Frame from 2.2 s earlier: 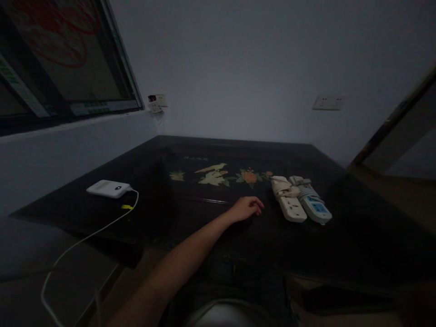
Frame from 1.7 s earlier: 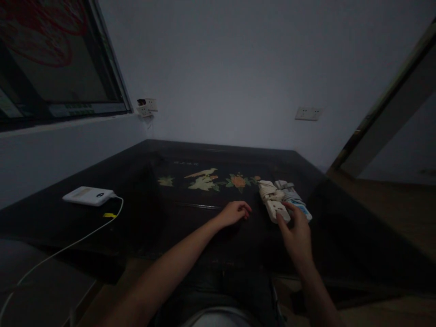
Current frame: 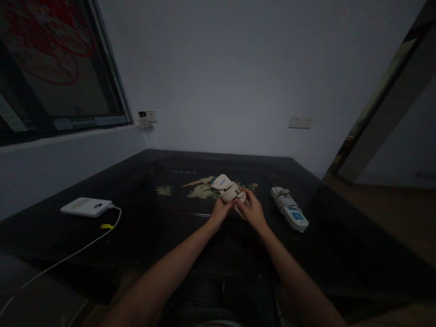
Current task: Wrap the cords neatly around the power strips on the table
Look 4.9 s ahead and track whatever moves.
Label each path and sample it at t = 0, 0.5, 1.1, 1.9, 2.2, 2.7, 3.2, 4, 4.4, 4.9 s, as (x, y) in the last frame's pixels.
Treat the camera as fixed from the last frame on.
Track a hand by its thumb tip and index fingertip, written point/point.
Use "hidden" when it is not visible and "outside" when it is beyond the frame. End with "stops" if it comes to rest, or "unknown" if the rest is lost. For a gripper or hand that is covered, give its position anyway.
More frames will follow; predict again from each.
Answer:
cream-white power strip with cord: (230, 192) (231, 193) (230, 191) (229, 191) (227, 190) (226, 189) (224, 188) (240, 192) (252, 187) (243, 187)
left hand: (238, 199)/(232, 192) (239, 201)/(232, 193) (238, 199)/(232, 191) (236, 199)/(230, 192) (236, 198)/(230, 191) (232, 196)/(227, 190) (228, 192)/(225, 188) (235, 197)/(235, 187) (246, 209)/(244, 197) (234, 202)/(230, 200)
right hand: (237, 200)/(239, 190) (238, 199)/(239, 190) (239, 197)/(242, 191) (236, 201)/(240, 193) (236, 201)/(240, 192) (234, 203)/(237, 193) (236, 201)/(240, 193) (236, 202)/(248, 179) (254, 191)/(267, 182) (247, 192)/(260, 180)

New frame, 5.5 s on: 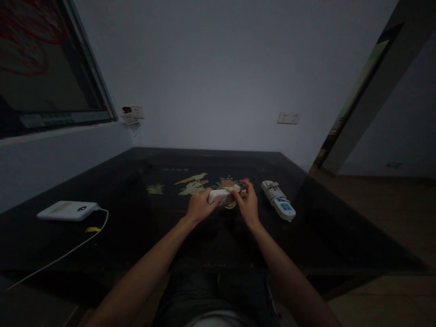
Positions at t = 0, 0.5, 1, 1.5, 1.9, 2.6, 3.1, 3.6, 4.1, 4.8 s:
cream-white power strip with cord: (223, 195) (223, 197) (224, 198) (224, 199) (228, 206) (217, 190) (223, 199) (202, 177) (225, 199) (209, 177)
left hand: (219, 198)/(214, 197) (220, 199)/(216, 198) (223, 203)/(220, 197) (224, 203)/(221, 200) (212, 199)/(212, 196) (207, 188)/(206, 187) (207, 193)/(209, 189) (194, 179)/(193, 180) (211, 194)/(211, 191) (197, 180)/(197, 179)
right hand: (234, 191)/(239, 181) (234, 195)/(235, 185) (233, 192)/(236, 186) (233, 193)/(236, 184) (240, 195)/(238, 193) (249, 187)/(247, 193) (256, 183)/(255, 191) (246, 191)/(247, 201) (264, 178)/(259, 180) (238, 197)/(236, 200)

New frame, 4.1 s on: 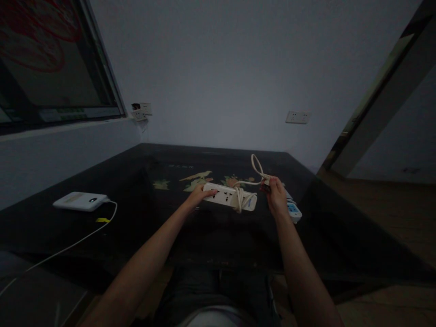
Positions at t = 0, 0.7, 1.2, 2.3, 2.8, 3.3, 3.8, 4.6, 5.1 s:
cream-white power strip with cord: (230, 197) (215, 175) (224, 191) (215, 173) (219, 183) (232, 200) (214, 172) (230, 202) (226, 184)
left hand: (216, 191)/(216, 188) (203, 177)/(203, 176) (214, 187)/(213, 186) (201, 176)/(202, 174) (209, 182)/(208, 182) (214, 191)/(216, 189) (200, 175)/(202, 174) (217, 194)/(217, 193) (208, 181)/(210, 180)
right hand: (270, 178)/(266, 179) (244, 196)/(241, 199) (265, 182)/(260, 181) (250, 188)/(247, 190) (261, 185)/(257, 183) (266, 179)/(265, 179) (250, 188)/(247, 190) (269, 180)/(267, 179) (250, 187)/(249, 189)

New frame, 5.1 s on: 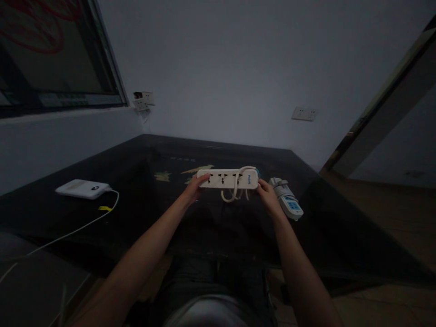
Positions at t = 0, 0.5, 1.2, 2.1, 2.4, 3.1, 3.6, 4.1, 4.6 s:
cream-white power strip with cord: (228, 179) (218, 169) (221, 178) (232, 191) (232, 189) (211, 183) (213, 186) stops
left hand: (210, 175)/(212, 174) (206, 170)/(206, 170) (214, 176)/(211, 177) (223, 194)/(222, 188) (221, 187)/(220, 181) (202, 167)/(208, 164) (207, 170)/(214, 162) (203, 172)/(218, 167) (208, 171)/(209, 159)
right hand: (253, 183)/(251, 184) (249, 186)/(247, 191) (261, 182)/(255, 182) (266, 180)/(260, 178) (261, 181)/(255, 179) (245, 166)/(243, 167) (249, 160)/(247, 161) (246, 166)/(243, 169) (244, 169)/(243, 173)

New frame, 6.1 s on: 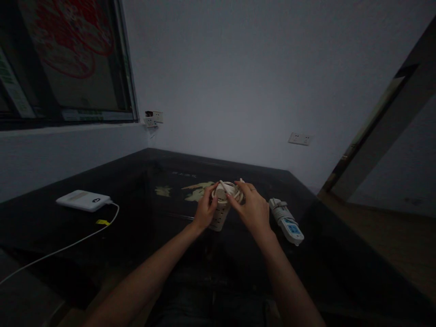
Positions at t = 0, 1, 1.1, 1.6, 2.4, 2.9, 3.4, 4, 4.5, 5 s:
cream-white power strip with cord: (220, 205) (223, 206) (223, 206) (218, 205) (214, 205) (212, 201) (212, 204) stops
left hand: (217, 196)/(218, 185) (220, 198)/(220, 186) (221, 198)/(220, 186) (217, 196)/(217, 183) (219, 208)/(214, 191) (214, 200)/(208, 189) (213, 197)/(209, 190) (212, 199)/(209, 191) (210, 195)/(214, 190) (213, 199)/(215, 190)
right hand: (230, 194)/(234, 182) (243, 191)/(239, 182) (242, 191)/(239, 182) (234, 186)/(230, 180) (227, 196)/(226, 191) (232, 209)/(235, 194) (236, 202)/(240, 194) (224, 212)/(225, 201) (224, 208)/(222, 205) (215, 216)/(214, 211)

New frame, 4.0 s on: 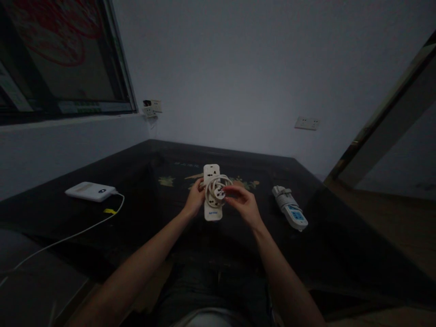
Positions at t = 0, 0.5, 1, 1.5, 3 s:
right hand: (225, 200)/(226, 189) (225, 196)/(223, 193) (216, 204)/(216, 199) (220, 200)/(223, 196) (224, 198)/(227, 185)

